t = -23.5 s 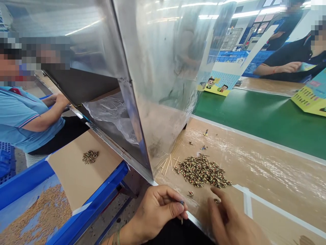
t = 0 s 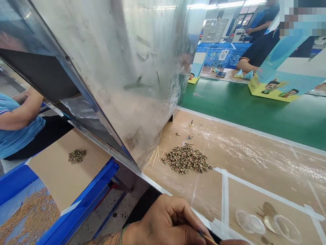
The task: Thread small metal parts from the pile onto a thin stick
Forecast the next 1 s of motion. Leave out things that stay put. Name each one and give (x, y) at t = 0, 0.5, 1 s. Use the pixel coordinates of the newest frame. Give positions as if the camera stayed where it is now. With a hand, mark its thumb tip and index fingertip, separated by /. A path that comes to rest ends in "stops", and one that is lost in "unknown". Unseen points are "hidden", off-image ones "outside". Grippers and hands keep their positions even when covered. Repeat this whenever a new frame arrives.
thin metal stick with blue-grey tip: (202, 236) (183, 213) (174, 203)
left hand: (212, 244)/(201, 232) (189, 210)/(184, 209) (180, 199)/(174, 197)

